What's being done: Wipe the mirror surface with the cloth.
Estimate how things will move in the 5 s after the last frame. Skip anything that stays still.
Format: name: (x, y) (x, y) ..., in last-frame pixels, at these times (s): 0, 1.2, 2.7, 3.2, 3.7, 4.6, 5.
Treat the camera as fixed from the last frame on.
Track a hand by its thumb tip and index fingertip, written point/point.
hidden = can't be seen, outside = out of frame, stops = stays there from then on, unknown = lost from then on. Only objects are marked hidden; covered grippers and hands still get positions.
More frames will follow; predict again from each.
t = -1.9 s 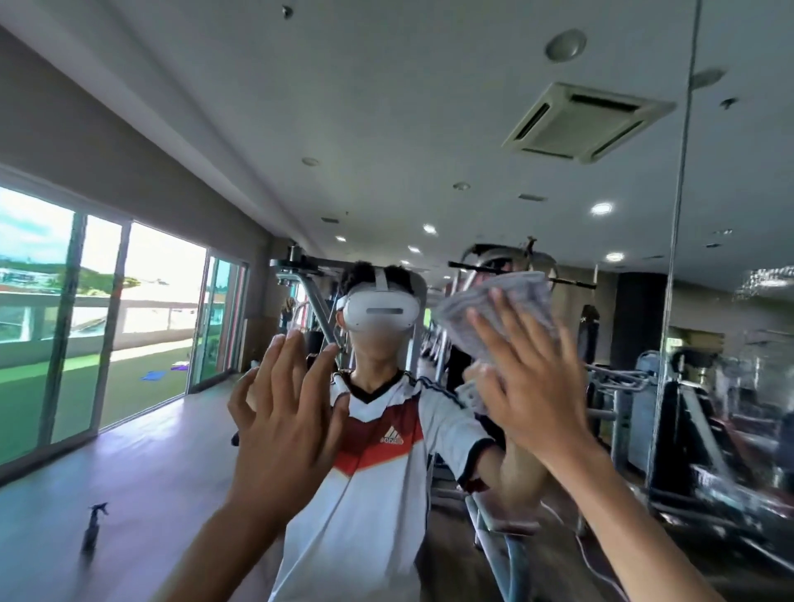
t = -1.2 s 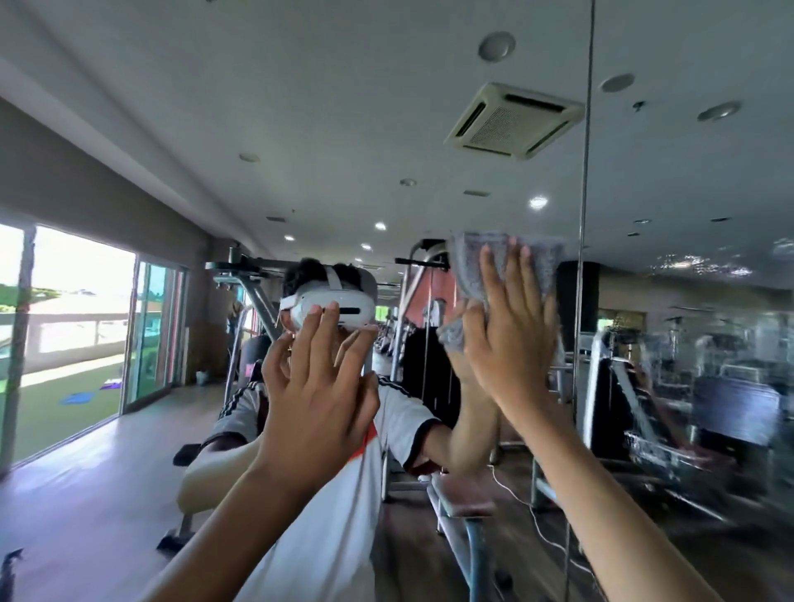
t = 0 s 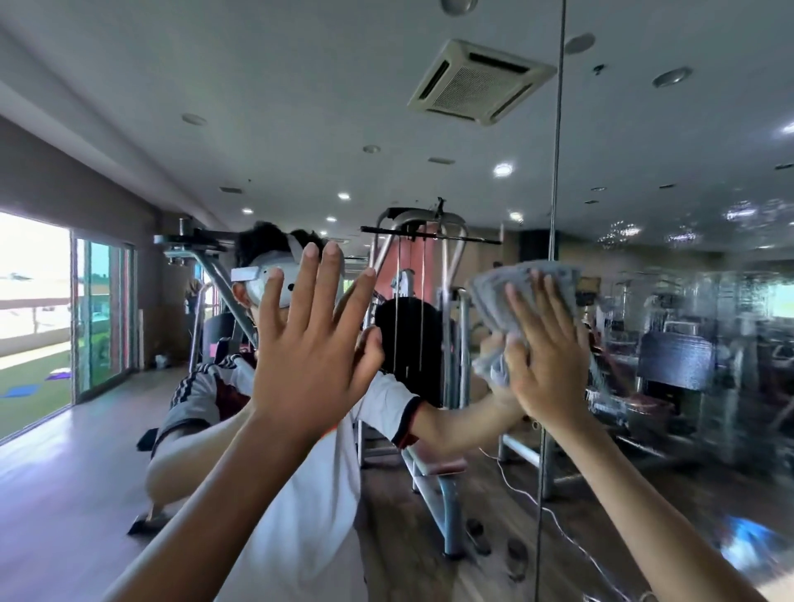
gray cloth: (524, 305) (411, 386) (242, 379) (90, 368) (100, 394) outside outside
left hand: (368, 319)/(356, 265) (300, 388)/(282, 331) outside outside outside outside outside
right hand: (514, 328)/(517, 280) (390, 417)/(396, 358) (210, 415)/(205, 350) (66, 416)/(41, 343) (93, 427)/(47, 361) outside outside

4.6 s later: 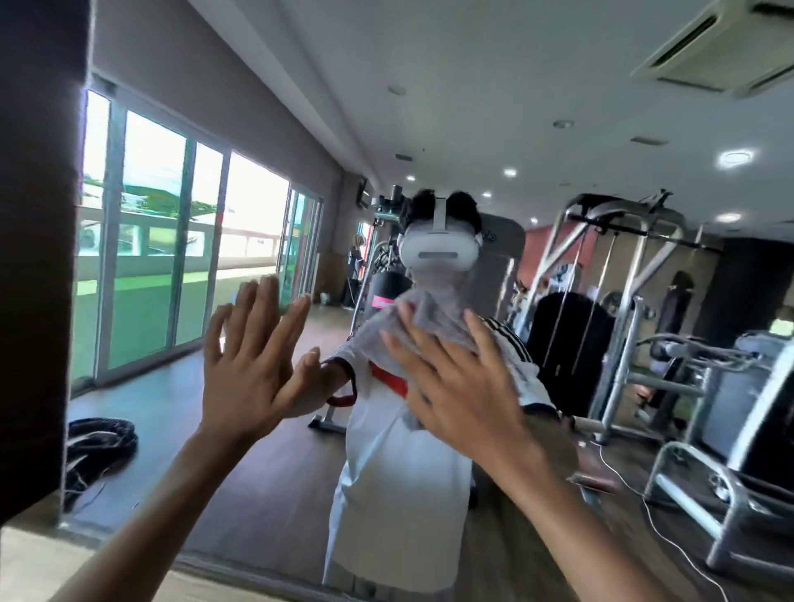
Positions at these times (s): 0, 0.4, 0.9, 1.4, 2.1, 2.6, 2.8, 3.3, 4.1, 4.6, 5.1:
gray cloth: (419, 335) (382, 274) (289, 287) (222, 286) (171, 190) (107, 209) (79, 290) (119, 313) (217, 282) (298, 284) (408, 315)
left hand: (309, 344)/(297, 290) (248, 351)/(235, 298) (216, 370)/(209, 318) (167, 367)/(152, 317) (133, 375)/(86, 334) (132, 374)/(76, 339) (128, 376)/(75, 344) (118, 394)/(73, 362) (133, 415)/(91, 382) (192, 424)/(159, 378) (269, 412)/(241, 369)
right hand: (417, 367)/(400, 314) (360, 318)/(356, 257) (288, 333)/(258, 277) (211, 357)/(176, 284) (174, 241)/(133, 193) (103, 258)/(62, 199) (60, 337)/(29, 297) (90, 366)/(64, 314) (201, 325)/(177, 267) (280, 326)/(266, 271) (388, 337)/(384, 288)

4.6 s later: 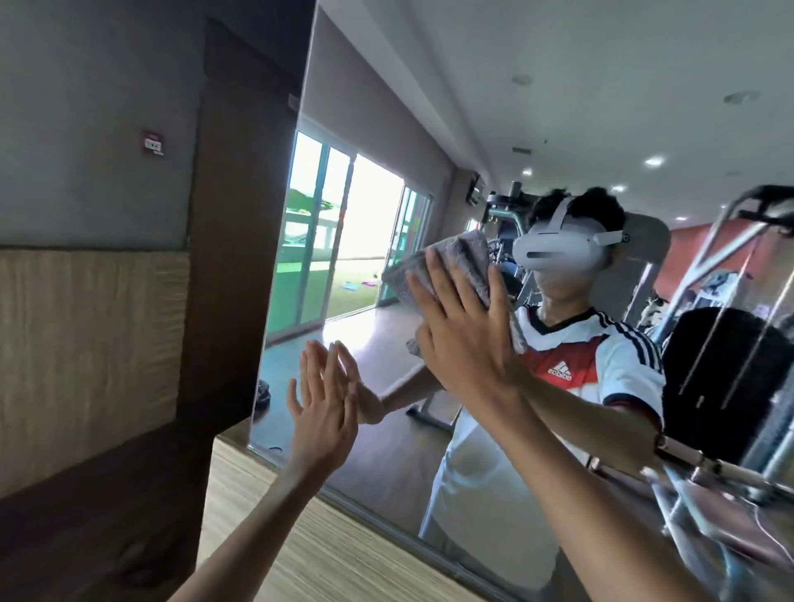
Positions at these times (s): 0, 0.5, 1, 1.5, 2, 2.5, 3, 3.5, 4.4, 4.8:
gray cloth: (449, 276) (555, 313) (634, 354) (779, 386) outside outside outside outside outside outside
left hand: (351, 384)/(328, 344) (413, 385)/(390, 345) (465, 400)/(439, 357) (583, 435)/(555, 379) (740, 500)/(715, 430) outside outside outside outside outside/(659, 540)
right hand: (430, 311)/(423, 262) (533, 332)/(533, 284) (590, 375)/(607, 319) (701, 399)/(752, 346) outside outside outside outside outside (782, 598)/outside

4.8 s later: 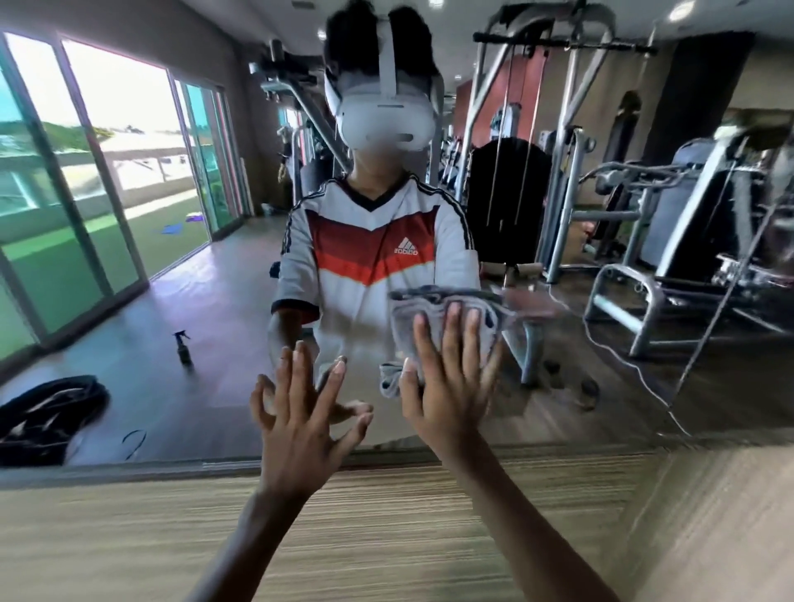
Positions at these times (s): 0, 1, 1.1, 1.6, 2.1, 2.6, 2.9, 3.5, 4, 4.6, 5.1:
gray cloth: (447, 329) (172, 376) (186, 411) (70, 427) (9, 434) outside outside outside (73, 466) outside (323, 456)
left hand: (366, 410)/(336, 354) (44, 436)/(7, 411) (16, 449)/outside outside outside outside outside outside outside outside (176, 469)/(124, 469)
right hand: (409, 354)/(425, 307) (167, 408)/(133, 379) (190, 434)/(150, 417) (105, 459)/(47, 442) (48, 472)/(21, 452) outside outside outside (100, 526)/(44, 488) (24, 518)/outside (343, 492)/(321, 481)

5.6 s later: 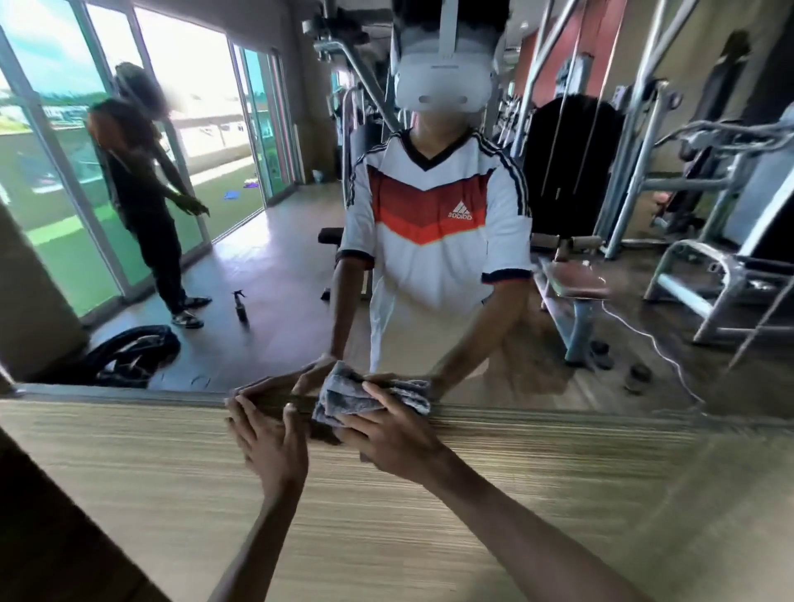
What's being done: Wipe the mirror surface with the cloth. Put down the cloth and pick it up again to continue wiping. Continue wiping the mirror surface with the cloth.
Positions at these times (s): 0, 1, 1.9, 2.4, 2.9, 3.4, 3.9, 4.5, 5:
gray cloth: (357, 397) (632, 419) (538, 519) outside outside outside outside outside hidden
left hand: (289, 405)/(239, 397) (450, 443)/(439, 414) (470, 494)/(474, 495) outside outside outside outside outside unknown
right hand: (374, 450)/(347, 425) (627, 432)/(641, 413) (533, 497)/(535, 499) outside outside outside outside outside unknown

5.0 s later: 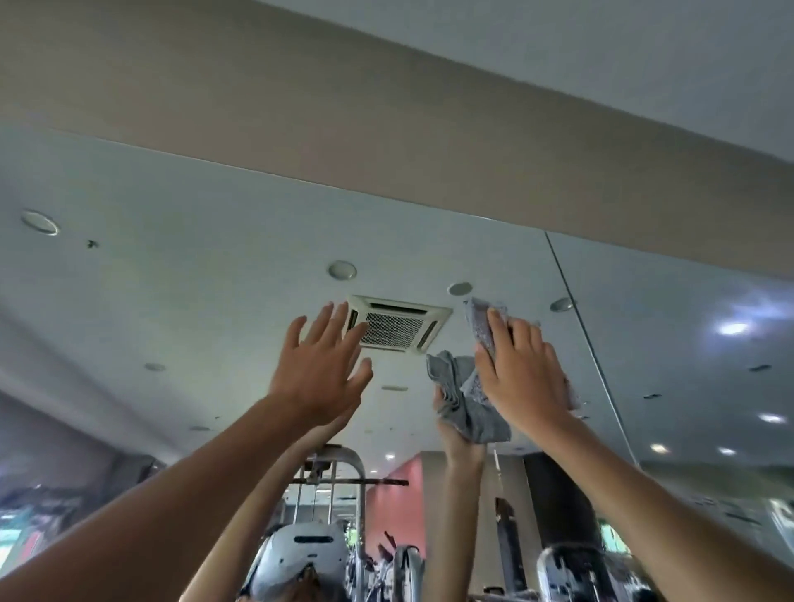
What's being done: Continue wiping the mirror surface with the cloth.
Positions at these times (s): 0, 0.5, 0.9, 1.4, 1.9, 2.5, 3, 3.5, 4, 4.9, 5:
gray cloth: (499, 348) (482, 386) (496, 372) (499, 374) (487, 379) (450, 389) (433, 417) (455, 434) (472, 456) (484, 454) (490, 409)
left hand: (368, 358)/(361, 329) (371, 382)/(367, 332) (395, 398)/(386, 338) (394, 421)/(382, 357) (385, 440)/(376, 372) (382, 439)/(376, 374) (378, 452)/(373, 384) (379, 452)/(373, 383) (379, 459)/(370, 390) (375, 487)/(360, 422) (375, 487)/(358, 424)
right hand: (481, 343)/(498, 319) (456, 388)/(466, 351) (475, 359)/(491, 330) (481, 370)/(496, 338) (470, 375)/(481, 341) (430, 389)/(435, 348) (416, 423)/(411, 375) (446, 446)/(429, 399) (468, 466)/(447, 417) (477, 459)/(461, 409) (472, 411)/(475, 366)

